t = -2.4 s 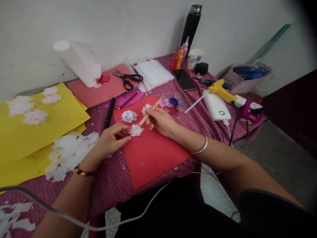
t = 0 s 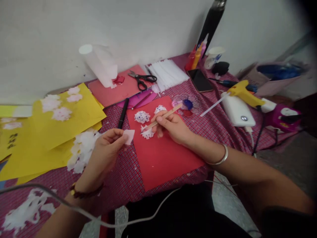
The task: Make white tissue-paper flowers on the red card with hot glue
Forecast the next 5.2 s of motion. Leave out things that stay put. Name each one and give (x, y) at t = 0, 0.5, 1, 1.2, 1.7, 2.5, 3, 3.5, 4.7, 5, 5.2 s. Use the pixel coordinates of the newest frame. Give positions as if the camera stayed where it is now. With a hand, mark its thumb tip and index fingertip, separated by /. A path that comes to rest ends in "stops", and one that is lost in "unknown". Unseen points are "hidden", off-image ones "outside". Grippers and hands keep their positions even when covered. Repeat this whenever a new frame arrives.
wooden craft stick: (163, 117) (163, 117) (169, 110) (169, 109) (167, 107) (156, 117) (156, 120) (165, 110) (163, 114) (165, 113) (168, 115)
small white tissue piece: (129, 137) (141, 134) (141, 126) (142, 121) (151, 126) (147, 129) (146, 129) hidden hidden hidden hidden
small white tissue piece: hidden hidden hidden hidden hidden hidden hidden hidden hidden (121, 142) (136, 133)
left hand: (128, 137)/(126, 138) (142, 134)/(140, 133) (140, 124)/(140, 121) (145, 124)/(142, 122) (148, 130)/(149, 129) (143, 128)/(145, 128) (142, 128)/(145, 128) (117, 127)/(118, 123) (106, 163)/(110, 163) (119, 140)/(116, 140) (137, 130)/(133, 127)
right hand: (156, 116)/(153, 123) (152, 118)/(150, 123) (161, 108)/(157, 113) (159, 107)/(156, 113) (154, 112)/(153, 116) (149, 128)/(151, 131) (147, 128)/(150, 131) (153, 112)/(156, 120) (151, 117)/(153, 125) (153, 117)/(153, 125) (153, 120)/(151, 126)

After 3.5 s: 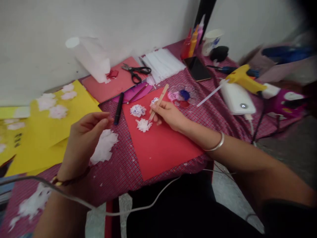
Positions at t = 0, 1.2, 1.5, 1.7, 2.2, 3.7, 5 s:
wooden craft stick: (159, 102) (157, 106) (158, 105) (161, 107) (156, 109) (160, 102) (156, 110)
small white tissue piece: hidden hidden (116, 136) (131, 127) (138, 127) (146, 122) (144, 125)
left hand: (111, 122)/(112, 118) (105, 158)/(108, 157) (113, 134)/(111, 135) (132, 124)/(128, 121) (138, 124)/(135, 122) (143, 122)/(145, 121) (141, 121)/(139, 128)
right hand: (148, 105)/(151, 113) (144, 110)/(148, 118) (146, 109)/(147, 118) (145, 112)/(144, 119) (143, 115)/(143, 120) (146, 104)/(150, 113) (146, 117)/(149, 119)

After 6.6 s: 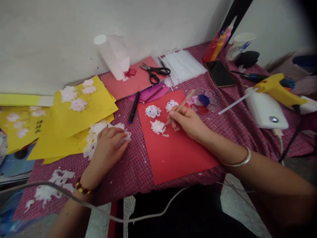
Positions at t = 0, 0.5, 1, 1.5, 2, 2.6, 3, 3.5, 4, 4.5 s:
wooden craft stick: (179, 108) (180, 112) (180, 111) (184, 107) (181, 109) (175, 105) (171, 111) (171, 111) (178, 105) (174, 110)
small white tissue piece: (126, 137) (141, 129) (155, 125) (158, 116) (166, 123) (169, 129) (165, 129) hidden hidden hidden
left hand: (127, 139)/(127, 138) (142, 129)/(138, 127) (153, 124)/(152, 121) (159, 115)/(154, 115) (163, 127)/(166, 128) (160, 124)/(162, 124) (153, 122)/(154, 122) (152, 120)/(153, 120) (148, 120)/(149, 118) (150, 121)/(151, 120)
right hand: (166, 112)/(171, 119) (166, 116)/(166, 120) (166, 115)/(166, 117) (172, 104)/(171, 108) (170, 106)/(166, 111) (163, 116)/(167, 121) (163, 120)/(166, 123) (161, 119)/(163, 124) (166, 110)/(168, 115) (163, 118)/(166, 123)

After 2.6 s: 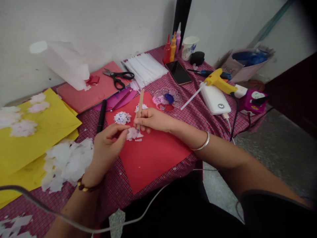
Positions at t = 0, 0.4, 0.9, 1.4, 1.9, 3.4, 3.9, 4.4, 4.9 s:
wooden craft stick: (140, 109) (139, 115) (139, 116) (143, 108) (141, 114) (142, 115) (142, 113) (143, 113) (148, 112)
small white tissue piece: hidden hidden hidden hidden hidden hidden hidden (78, 152) (122, 128)
left hand: (128, 131)/(131, 130) (123, 129)/(126, 129) (123, 128)/(125, 127) (118, 128)/(120, 127) (121, 129)/(123, 128) (105, 128)/(109, 127) (78, 169)/(81, 164) (78, 153)/(75, 155) (127, 132)/(124, 126)
right hand: (131, 122)/(135, 126) (132, 126)/(136, 128) (130, 126)/(133, 129) (133, 116)/(136, 120) (132, 124)/(136, 128) (131, 121)/(135, 126) (130, 122)/(134, 127) (128, 122)/(132, 126) (131, 121)/(130, 124)

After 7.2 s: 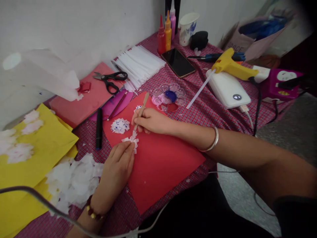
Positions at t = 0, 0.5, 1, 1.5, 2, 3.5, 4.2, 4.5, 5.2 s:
wooden craft stick: (141, 112) (141, 112) (138, 115) (137, 118) (141, 112) (138, 117) (138, 123) (135, 131) (135, 131)
small white tissue piece: (133, 136) (134, 133) (133, 136) (130, 140) (133, 135) (131, 142) (131, 146) hidden hidden
left hand: (131, 153)/(138, 144) (134, 148)/(136, 150) (133, 155)/(139, 152) (134, 154)/(139, 152) (117, 150)/(118, 152) (121, 147)/(123, 146) (129, 151)/(130, 138) (120, 146)/(123, 139) (119, 146)/(124, 145)
right hand: (135, 121)/(133, 125) (133, 118)/(133, 124) (131, 126)/(133, 130) (131, 128)/(130, 133) (134, 119)/(132, 125) (130, 126)/(130, 132) (131, 131)/(130, 136) (131, 143)/(131, 147) (128, 141)/(129, 145)

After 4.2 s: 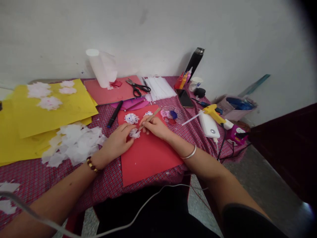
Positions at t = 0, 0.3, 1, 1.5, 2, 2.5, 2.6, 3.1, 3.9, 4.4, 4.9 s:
small white tissue piece: hidden hidden hidden hidden (107, 129) (130, 129) (129, 129) (128, 130) (134, 131) stops
left hand: (133, 136)/(137, 128) (127, 130)/(130, 127) (128, 130)/(130, 132) (81, 122)/(81, 123) (108, 130)/(108, 134) (132, 131)/(132, 129) (131, 130)/(131, 130) (127, 131)/(130, 128) (133, 135)/(135, 133) (132, 133)/(133, 137) (131, 132)/(132, 127)
right hand: (142, 123)/(141, 125) (138, 130)/(138, 132) (137, 128)/(137, 131) (138, 125)/(138, 128) (139, 126)/(138, 128) (139, 126)/(136, 127) (139, 126)/(136, 128) (142, 118)/(140, 122) (139, 121)/(136, 125) (136, 127)/(136, 131) (139, 120)/(138, 124)

